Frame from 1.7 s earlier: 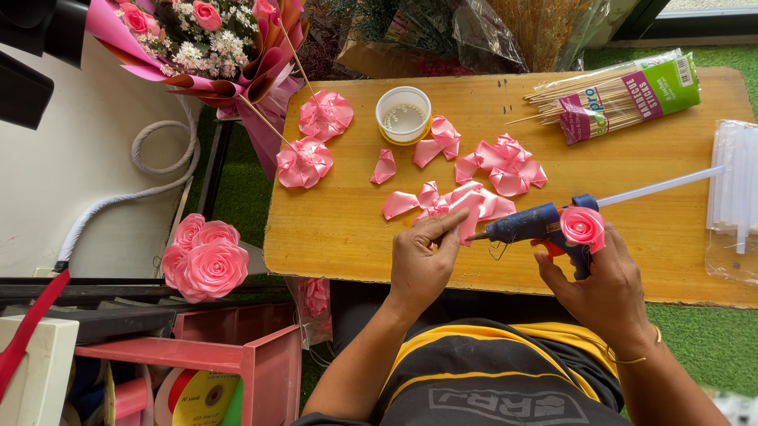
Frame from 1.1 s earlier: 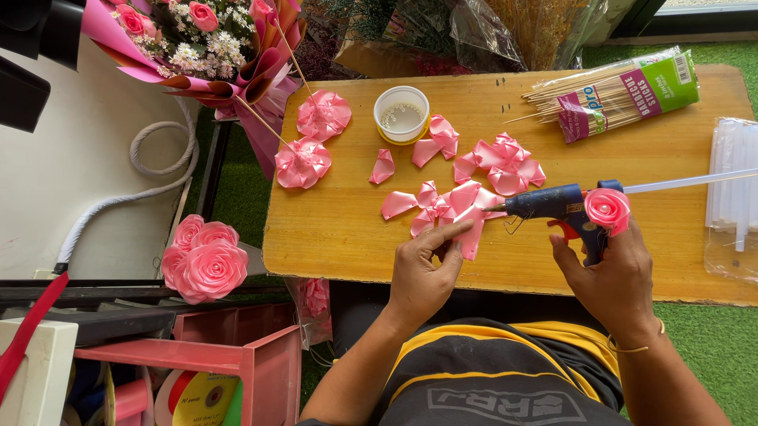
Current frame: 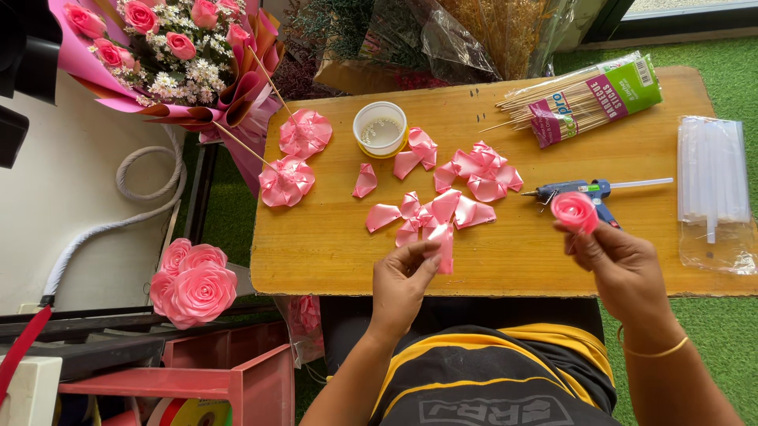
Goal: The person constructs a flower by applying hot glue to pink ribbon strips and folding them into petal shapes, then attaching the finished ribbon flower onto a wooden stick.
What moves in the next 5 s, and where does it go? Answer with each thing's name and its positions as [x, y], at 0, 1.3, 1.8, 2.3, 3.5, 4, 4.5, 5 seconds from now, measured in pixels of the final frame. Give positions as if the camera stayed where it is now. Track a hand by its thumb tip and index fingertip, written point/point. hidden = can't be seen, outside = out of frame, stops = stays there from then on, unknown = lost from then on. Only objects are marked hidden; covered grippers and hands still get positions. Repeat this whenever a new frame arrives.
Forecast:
pink ribbon rose on a stick: [574, 212] [530, 242] [528, 254] [512, 256] [503, 265] stops
folded pink ribbon petal: [442, 246] [460, 174] [472, 244] [479, 262] [481, 272] stops
left hand: [440, 257]/[442, 245] [524, 268]/[454, 178] [472, 266]/[471, 232] [481, 288]/[486, 238] [496, 295]/[500, 228] [488, 290]/[484, 230] [485, 283]/[489, 229] [489, 303]/[485, 229]
right hand: [578, 239]/[563, 224] [535, 266]/[519, 253] [525, 274]/[519, 272] [516, 276]/[498, 272] [513, 285]/[502, 281] [521, 281]/[508, 285] stops

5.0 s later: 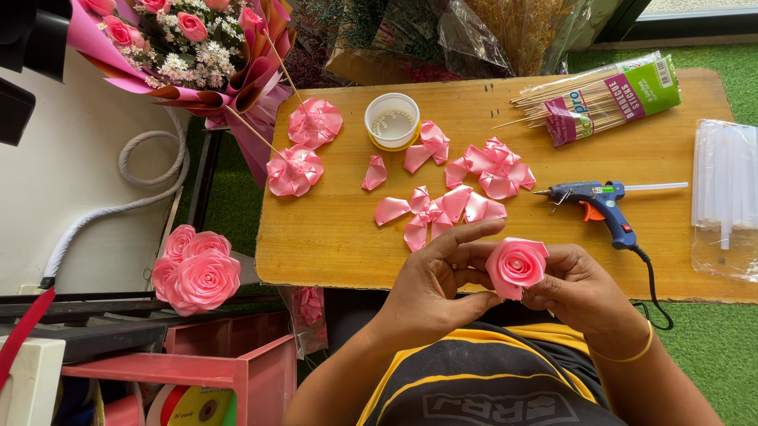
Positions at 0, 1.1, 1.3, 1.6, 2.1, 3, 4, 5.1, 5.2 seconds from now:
blue hot glue gun: [596, 195] [596, 195] [596, 195] [596, 195] [596, 195] [596, 195] [594, 191] [554, 220] [549, 222]
pink ribbon rose on a stick: [518, 264] [492, 243] [487, 241] [479, 238] [478, 230] [506, 221] [589, 206] [601, 226] [594, 228]
folded pink ribbon petal: [455, 201] [455, 201] [455, 201] [455, 201] [455, 201] [455, 201] [455, 201] [465, 208] [466, 212]
left hand: [503, 301]/[502, 225] [502, 250]/[489, 220] [505, 256]/[487, 222] [501, 252]/[483, 239] [483, 236]/[472, 231] [392, 221]/[386, 219] [439, 189]/[439, 194] [452, 227]/[458, 203] [454, 230]/[460, 205]
right hand: [527, 279]/[517, 284] [509, 259]/[510, 233] [510, 258]/[507, 236] [509, 251]/[498, 242] [503, 249]/[501, 227] [525, 245]/[521, 240] [591, 225]/[615, 209] [553, 257]/[590, 224] [550, 259]/[583, 236]

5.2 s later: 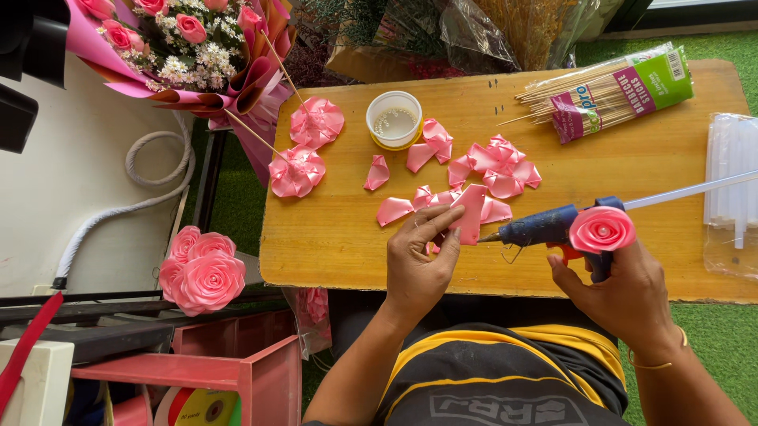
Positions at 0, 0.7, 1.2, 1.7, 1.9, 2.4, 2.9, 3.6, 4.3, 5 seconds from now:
blue hot glue gun: [554, 225] [564, 205] [601, 187] [608, 194] stops
pink ribbon rose on a stick: [602, 230] [615, 213] [628, 177] [628, 173] [617, 210] [564, 264] [538, 252] [534, 263] stops
folded pink ribbon petal: [469, 214] [470, 231] [462, 241] [467, 259] [482, 255] [514, 249] [510, 256] [508, 266] [506, 270] [502, 269]
left hand: [457, 233]/[463, 208] [461, 247]/[470, 225] [455, 248]/[450, 228] [464, 264]/[459, 238] [477, 262]/[478, 245] [502, 266]/[512, 238] [502, 270]/[513, 233] [513, 283]/[517, 229] [517, 312]/[506, 215] [530, 290]/[507, 213]
right hand: [556, 261]/[590, 238] [566, 242]/[600, 217] [593, 223]/[626, 222] [641, 200]/[634, 195] [622, 239]/[617, 213] [563, 281]/[549, 271] [539, 274]/[534, 272] [548, 282]/[542, 290] stops

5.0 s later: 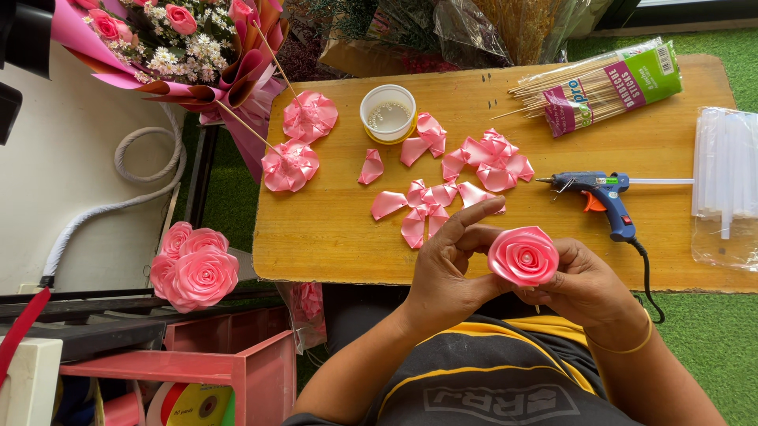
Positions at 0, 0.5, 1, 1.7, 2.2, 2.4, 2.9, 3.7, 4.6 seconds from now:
pink ribbon rose on a stick: [523, 257] [520, 264] [510, 261] [513, 265] [510, 259] [505, 254] [503, 255] [493, 239] [507, 250]
left hand: [524, 279]/[501, 203] [529, 285]/[493, 203] [528, 280]/[502, 200] [524, 289]/[490, 195] [530, 305]/[500, 196] [528, 283]/[517, 231] [514, 264]/[522, 247] [510, 251]/[506, 250] [499, 274]/[497, 257]
right hand: [541, 277]/[534, 285] [534, 282]/[526, 289] [519, 280]/[509, 272] [518, 287]/[520, 279] [516, 281]/[517, 279] [513, 278]/[514, 269] [504, 275]/[498, 267] [494, 267]/[494, 250] [492, 269]/[500, 256]

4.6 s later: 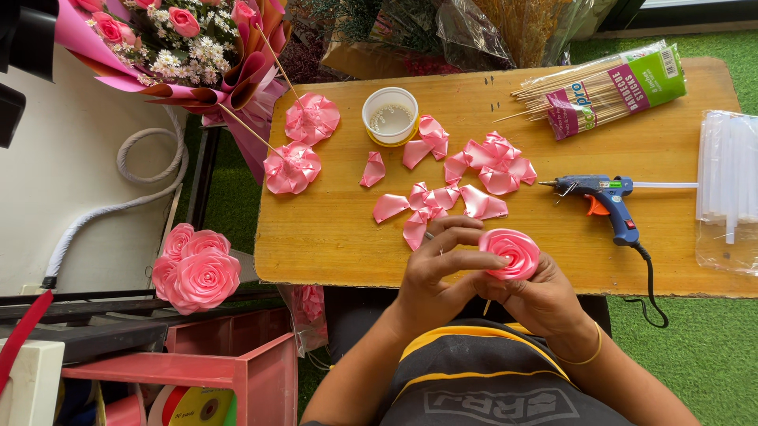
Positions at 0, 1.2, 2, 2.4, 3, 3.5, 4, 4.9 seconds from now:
blue hot glue gun: [603, 191] [593, 191] [548, 233] [541, 235] [564, 206] [590, 194] stops
pink ribbon rose on a stick: [509, 254] [604, 192] [590, 245] [580, 247] [604, 215] [606, 179] [584, 229] [538, 276]
folded pink ribbon petal: [497, 181] [494, 185] [466, 223] [470, 228] [468, 242] [437, 242] [464, 240] [499, 268]
left hand: [501, 278]/[499, 261] [467, 197]/[499, 188] [458, 231]/[464, 213] [462, 239]/[468, 220] [458, 249]/[466, 233] [433, 247]/[429, 229] [462, 246]/[459, 233] [491, 282]/[505, 246]
right hand: [494, 273]/[502, 260] [592, 220]/[616, 218] [546, 265]/[572, 240] [543, 260]/[568, 238] [564, 240]/[588, 235] [579, 214]/[609, 218] [587, 255]/[575, 245] [527, 290]/[547, 297]

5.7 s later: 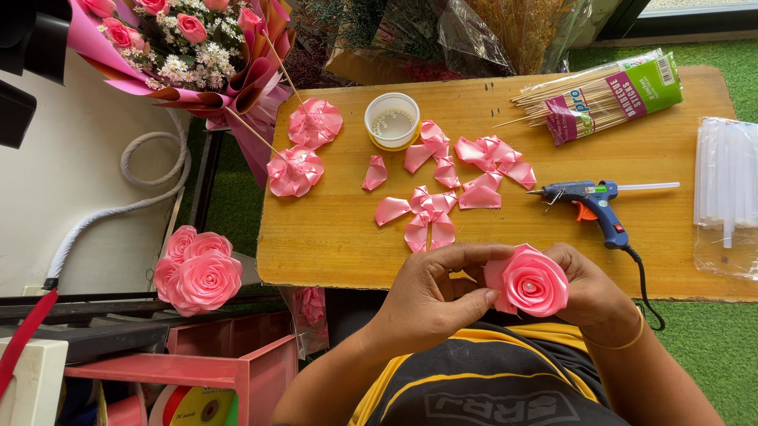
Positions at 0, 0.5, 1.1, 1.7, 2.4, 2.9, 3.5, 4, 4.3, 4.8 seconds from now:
pink ribbon rose on a stick: [533, 283] [532, 283] [531, 289] [519, 286] [522, 275] [513, 283] [498, 268] [586, 229] [608, 200] [613, 192]
left hand: [494, 292]/[517, 254] [509, 316]/[508, 235] [526, 297]/[499, 217] [520, 299]/[507, 247] [481, 294]/[485, 227] [500, 291]/[492, 233] [472, 268]/[464, 214] [422, 225]/[424, 223] [416, 193]/[448, 168] [454, 179]/[449, 172]
right hand: [533, 298]/[547, 304] [535, 300]/[543, 305] [528, 310]/[539, 311] [515, 304]/[509, 305] [532, 291]/[519, 283] [510, 297]/[501, 282] [510, 286]/[497, 289] [571, 265]/[568, 259] [599, 221]/[622, 211] [603, 223]/[615, 207]

